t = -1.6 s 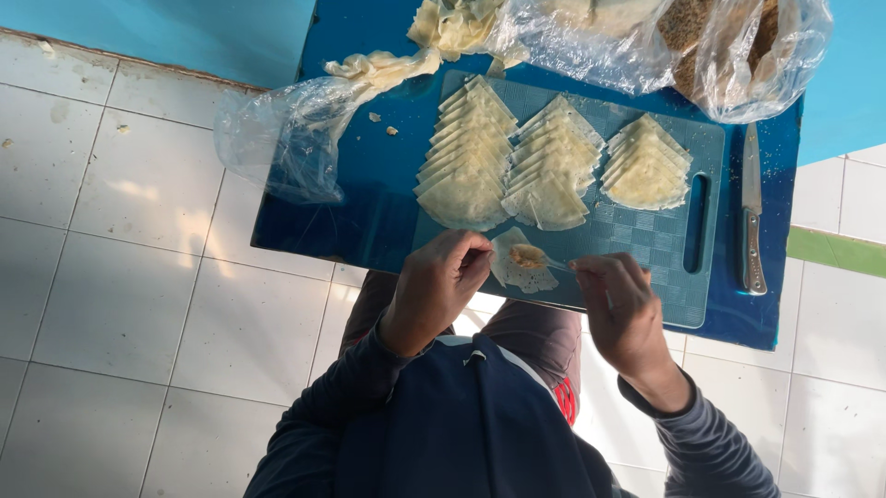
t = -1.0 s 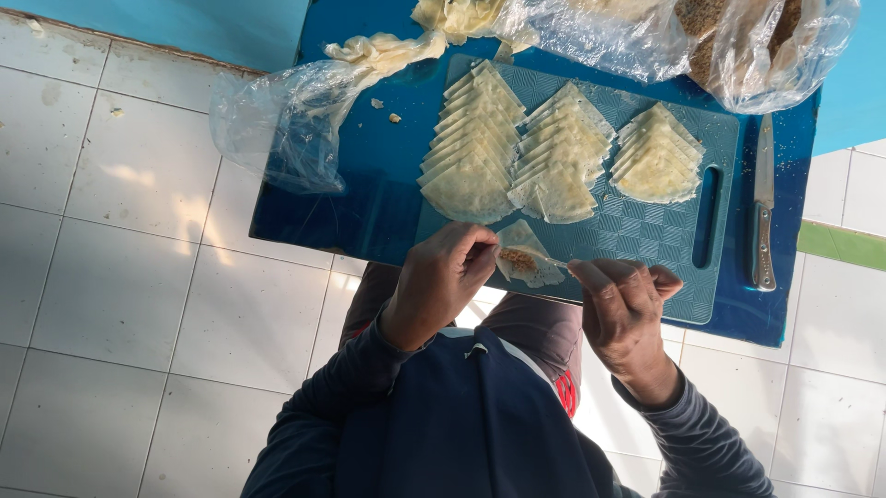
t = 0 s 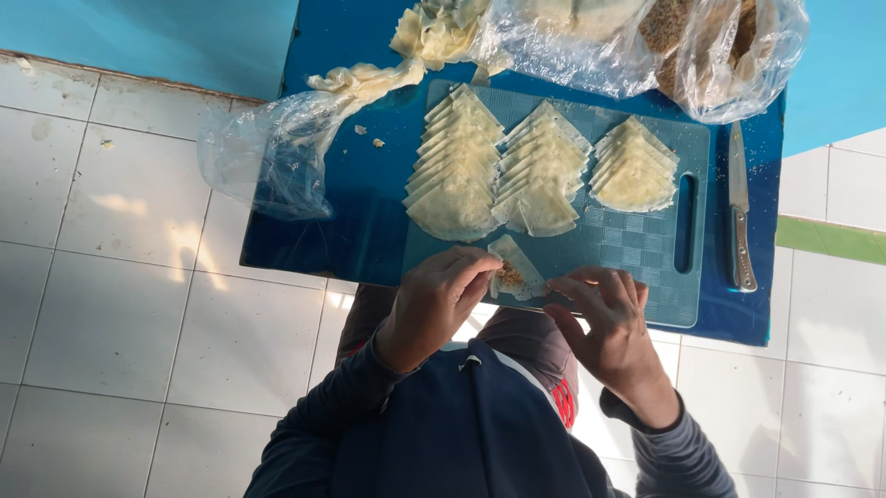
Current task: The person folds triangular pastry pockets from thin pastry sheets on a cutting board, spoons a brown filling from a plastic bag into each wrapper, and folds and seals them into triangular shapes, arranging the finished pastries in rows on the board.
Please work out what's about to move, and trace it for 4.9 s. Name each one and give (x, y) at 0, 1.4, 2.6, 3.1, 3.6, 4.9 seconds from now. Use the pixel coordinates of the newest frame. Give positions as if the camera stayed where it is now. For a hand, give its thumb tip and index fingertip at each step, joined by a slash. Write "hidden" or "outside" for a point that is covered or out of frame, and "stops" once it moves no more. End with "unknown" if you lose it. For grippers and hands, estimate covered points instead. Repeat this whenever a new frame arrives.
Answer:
left hand: (488, 273)/(495, 261) (496, 276)/(497, 264) (499, 293)/(502, 268) (500, 292)/(501, 268) (498, 270)/(495, 257) (495, 266)/(490, 258)
right hand: (550, 314)/(555, 285) (538, 280)/(534, 268) (515, 296)/(511, 278) (516, 287)/(511, 271) (514, 271)/(512, 257) (508, 281)/(506, 260)

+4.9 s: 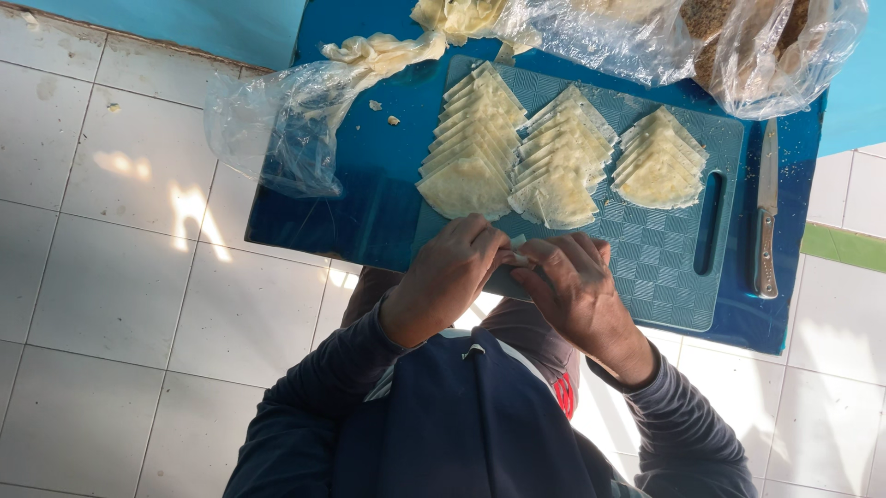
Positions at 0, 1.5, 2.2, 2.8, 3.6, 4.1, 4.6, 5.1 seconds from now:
thin triangular pastry wrapper: (565, 203) (565, 203) (565, 203) (565, 203) (567, 189) (585, 174) (527, 245) (529, 256)
left hand: (506, 256)/(501, 248) (495, 255)/(509, 219) (510, 259)/(513, 225) (431, 238)/(426, 212) (519, 251)/(513, 223) (537, 243)/(535, 207) (515, 244)/(510, 204) (505, 244)/(509, 223)
right hand: (518, 272)/(518, 250) (517, 273)/(523, 226) (530, 271)/(534, 249) (495, 266)/(492, 254) (550, 225)/(544, 203) (605, 168)/(598, 165) (525, 292)/(515, 268) (813, 91)/(809, 89)

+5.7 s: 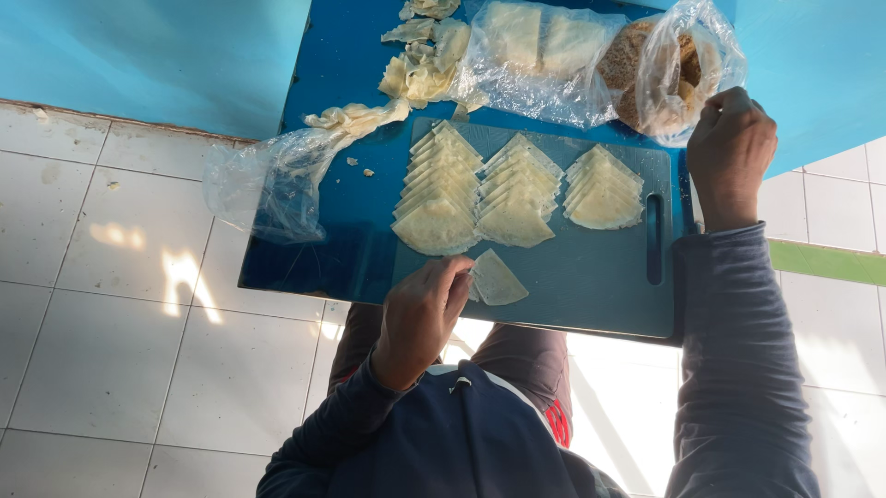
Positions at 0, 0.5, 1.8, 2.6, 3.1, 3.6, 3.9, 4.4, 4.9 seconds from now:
small clear plastic spoon: (702, 108) (711, 108) (517, 277) (733, 119) (707, 137) stops
left hand: (470, 280)/(467, 262) (464, 283)/(460, 263) (461, 281)/(457, 269) (464, 281)/(458, 270) (477, 281)/(476, 270) (478, 289)/(480, 271) (478, 293)/(483, 275) (480, 293)/(485, 275) (481, 314)/(486, 282)
right hand: (715, 102)/(707, 100) (729, 102)/(724, 96) (542, 287)/(540, 278) (765, 142)/(758, 135) (592, 246)/(601, 223) (528, 294)/(526, 284) (526, 288)/(521, 283) (499, 294)/(505, 279) (499, 315)/(494, 291)

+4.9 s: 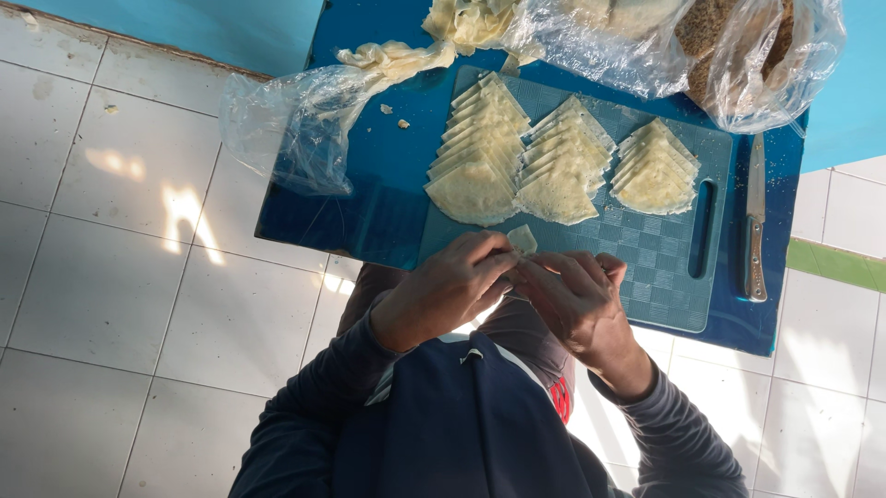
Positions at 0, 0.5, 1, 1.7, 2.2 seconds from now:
left hand: (506, 290)/(516, 258) (515, 288)/(517, 253) (514, 264)/(511, 254) stops
right hand: (522, 292)/(522, 267) (525, 278)/(525, 258) (529, 270)/(529, 257) (523, 283)/(532, 262) (523, 272)/(527, 259)

